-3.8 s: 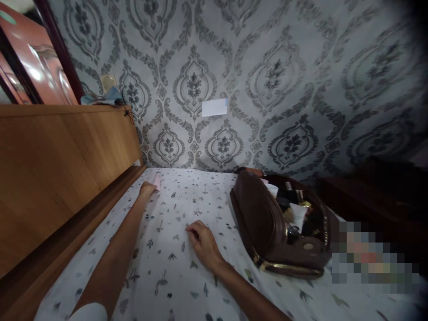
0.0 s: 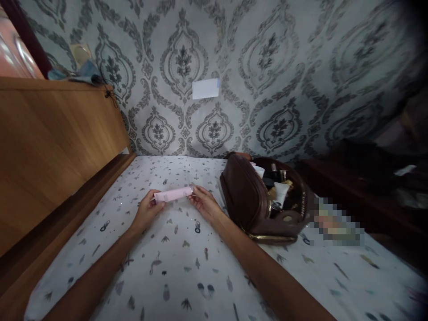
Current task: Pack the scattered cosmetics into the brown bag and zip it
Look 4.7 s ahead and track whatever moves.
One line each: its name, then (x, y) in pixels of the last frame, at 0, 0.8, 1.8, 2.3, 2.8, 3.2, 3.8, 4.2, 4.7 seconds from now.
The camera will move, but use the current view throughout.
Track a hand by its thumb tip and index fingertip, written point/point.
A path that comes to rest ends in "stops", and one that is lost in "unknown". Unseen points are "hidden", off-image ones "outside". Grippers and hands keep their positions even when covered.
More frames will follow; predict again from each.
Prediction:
pink cosmetic tube with silver cap: (173, 194) (187, 204) (248, 223) (301, 242) (408, 201) (308, 168) (276, 180) (284, 192) (282, 189)
left hand: (166, 202)/(161, 194) (175, 206)/(173, 195) (233, 225)/(223, 215) (280, 248)/(266, 236) (236, 232)/(230, 229) (235, 233)/(230, 232) (236, 234)/(232, 235) (237, 236)/(233, 239) (237, 236)/(234, 241)
right hand: (191, 187)/(191, 186) (209, 208)/(208, 199) (302, 218)/(292, 202) (341, 253)/(318, 230) (421, 207)/(396, 191) (309, 172)/(307, 162) (276, 187)/(283, 182) (285, 192)/(277, 171) (289, 182)/(277, 177)

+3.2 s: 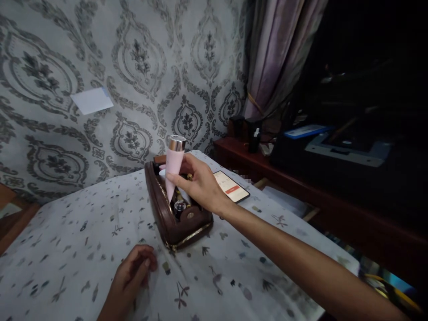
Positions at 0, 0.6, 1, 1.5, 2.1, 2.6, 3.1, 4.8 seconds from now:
pink cosmetic tube with silver cap: (173, 167) (169, 183) (176, 192) stops
brown leather cosmetic bag: (177, 207) (177, 207) (177, 207) (177, 207) (177, 207) (177, 207) (180, 205) (186, 204)
left hand: (149, 257)/(153, 254) (149, 260)/(154, 257) (149, 261)/(155, 261) (149, 262)/(155, 264) (149, 261)/(156, 264) (147, 258)/(154, 259) (146, 181)/(146, 171) (155, 150)/(155, 151)
right hand: (166, 174)/(168, 163) (166, 191)/(169, 184) (173, 193)/(161, 176) (170, 184)/(163, 181) (175, 185)/(170, 181) (178, 167)/(173, 156) (182, 158)/(176, 162) (163, 143)/(162, 145)

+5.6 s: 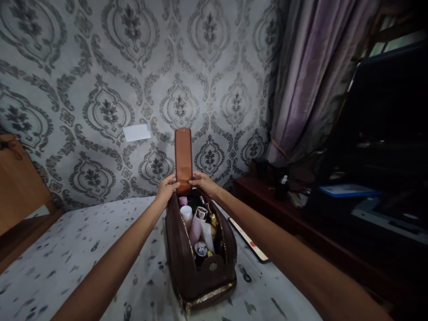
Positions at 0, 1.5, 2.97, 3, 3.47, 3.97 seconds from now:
left hand: (182, 183)/(180, 175) (184, 195)/(184, 191) (200, 248)/(198, 233) (200, 249)/(198, 234) (199, 254)/(203, 239) (200, 256)/(192, 226)
right hand: (187, 182)/(188, 177) (194, 198)/(189, 194) (214, 222)/(206, 206) (215, 222)/(206, 206) (221, 227)/(208, 209) (216, 233)/(212, 207)

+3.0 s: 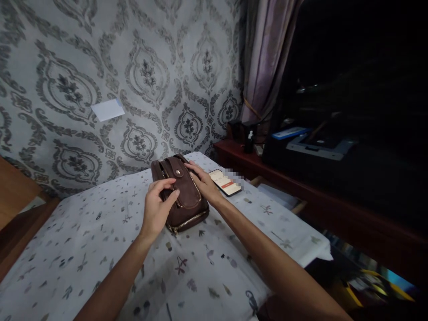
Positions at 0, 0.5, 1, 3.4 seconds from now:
left hand: (176, 189)/(175, 181) (177, 193)/(179, 183) (178, 195)/(170, 177) (160, 156)/(160, 158)
right hand: (188, 171)/(183, 164) (191, 172)/(184, 164) (188, 178)/(187, 162) (167, 158)/(170, 157)

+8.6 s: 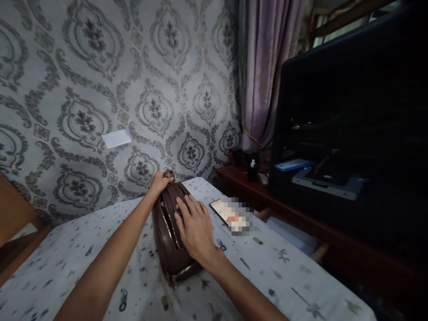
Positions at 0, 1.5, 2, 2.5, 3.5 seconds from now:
right hand: (178, 212)/(176, 198) (161, 237)/(178, 203) (161, 237)/(178, 203) (161, 238)/(170, 208) (181, 217)/(183, 203)

